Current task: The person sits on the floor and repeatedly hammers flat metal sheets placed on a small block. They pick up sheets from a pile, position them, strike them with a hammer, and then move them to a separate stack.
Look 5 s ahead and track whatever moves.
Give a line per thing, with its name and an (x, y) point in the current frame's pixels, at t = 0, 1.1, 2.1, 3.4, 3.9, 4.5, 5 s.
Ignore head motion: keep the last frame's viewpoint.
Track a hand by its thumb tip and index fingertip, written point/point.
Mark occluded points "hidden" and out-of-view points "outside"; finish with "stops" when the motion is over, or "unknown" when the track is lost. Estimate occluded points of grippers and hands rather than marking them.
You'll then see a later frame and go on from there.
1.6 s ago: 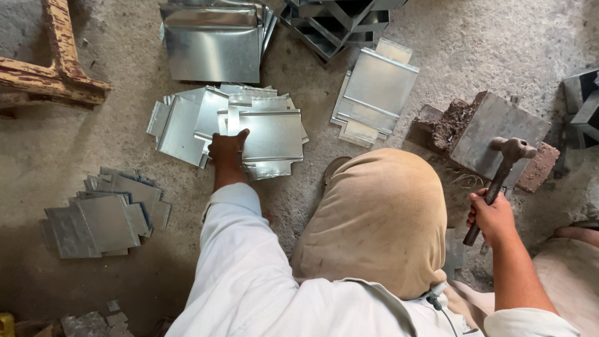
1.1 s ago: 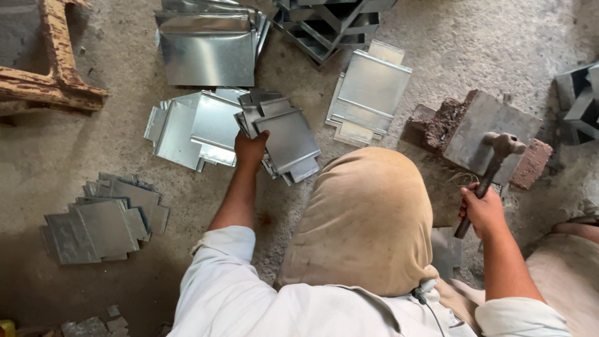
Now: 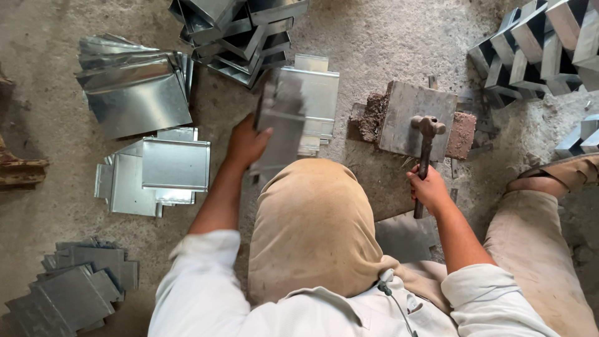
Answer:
ball-peen hammer: (425, 154) (431, 145) (426, 149) (426, 142) (431, 141) (422, 135) (423, 131)
bunch of notched metal sheets: (279, 122) (314, 110) (314, 110) hidden hidden hidden hidden
bunch of notched metal sheets: (175, 165) (182, 163) (174, 160) (316, 101) stops
notched metal sheets with folded edges: (131, 183) (131, 183) (131, 183) (142, 176) (144, 171) (139, 169) (130, 173)
left hand: (270, 130)/(262, 115) (170, 199)/(167, 211) (167, 188)/(158, 192) (163, 201)/(165, 207) (158, 191)/(164, 193) (196, 168)/(172, 131) (172, 188)/(171, 144)
right hand: (408, 175)/(412, 174) (414, 167)/(419, 169) (409, 166)/(414, 168) (408, 162)/(413, 163) (413, 162)/(414, 164) (411, 163)/(411, 157) (415, 162)/(412, 157)

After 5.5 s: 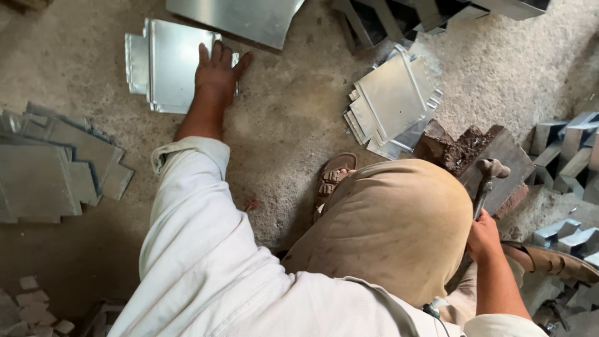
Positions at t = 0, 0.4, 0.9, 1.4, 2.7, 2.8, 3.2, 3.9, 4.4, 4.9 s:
ball-peen hammer: (482, 192) (485, 210) (481, 207) (476, 209) (460, 207) (459, 204) (456, 211) (460, 210) (461, 208) (512, 279)
notched metal sheets with folded edges: (180, 67) (212, 66) (288, 104) (448, 110) (403, 102) (401, 100) (394, 93) (403, 91) (379, 97) (455, 157)
left hand: (225, 85)/(250, 52) (245, 101)/(268, 60) (275, 145)/(298, 121) (397, 140)/(415, 105) (341, 84)/(335, 88) (339, 86)/(330, 91) (329, 79)/(327, 87) (332, 79)/(326, 80) (309, 70)/(300, 63) (301, 42)/(301, 36)
right hand: (457, 212)/(457, 206) (463, 228)/(466, 221) (458, 225)/(462, 220) (454, 228)/(457, 224) (440, 224)/(443, 224) (438, 224)/(441, 225) (438, 228)/(440, 227) (441, 229)/(442, 227) (445, 221)/(451, 220) (486, 265)/(481, 271)

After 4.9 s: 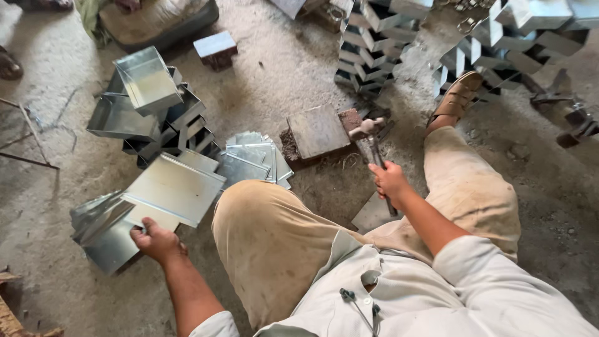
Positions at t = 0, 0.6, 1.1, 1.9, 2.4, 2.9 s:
ball-peen hammer: (377, 156) (424, 185) (438, 184) (345, 124) (318, 129) (349, 128)
notched metal sheets with folded edges: (174, 190) (141, 181) (165, 148) (314, 113) (322, 119) (342, 125)
left hand: (144, 219)/(144, 216) (102, 195)/(104, 190) (123, 170)/(122, 170) (242, 114)/(241, 115) (285, 148)/(267, 142) (280, 162)/(258, 145)
right hand: (371, 166)/(377, 171) (412, 194)/(420, 200) (423, 192)/(425, 193) (351, 140)/(349, 127) (328, 153)/(326, 136) (391, 62)/(382, 65)

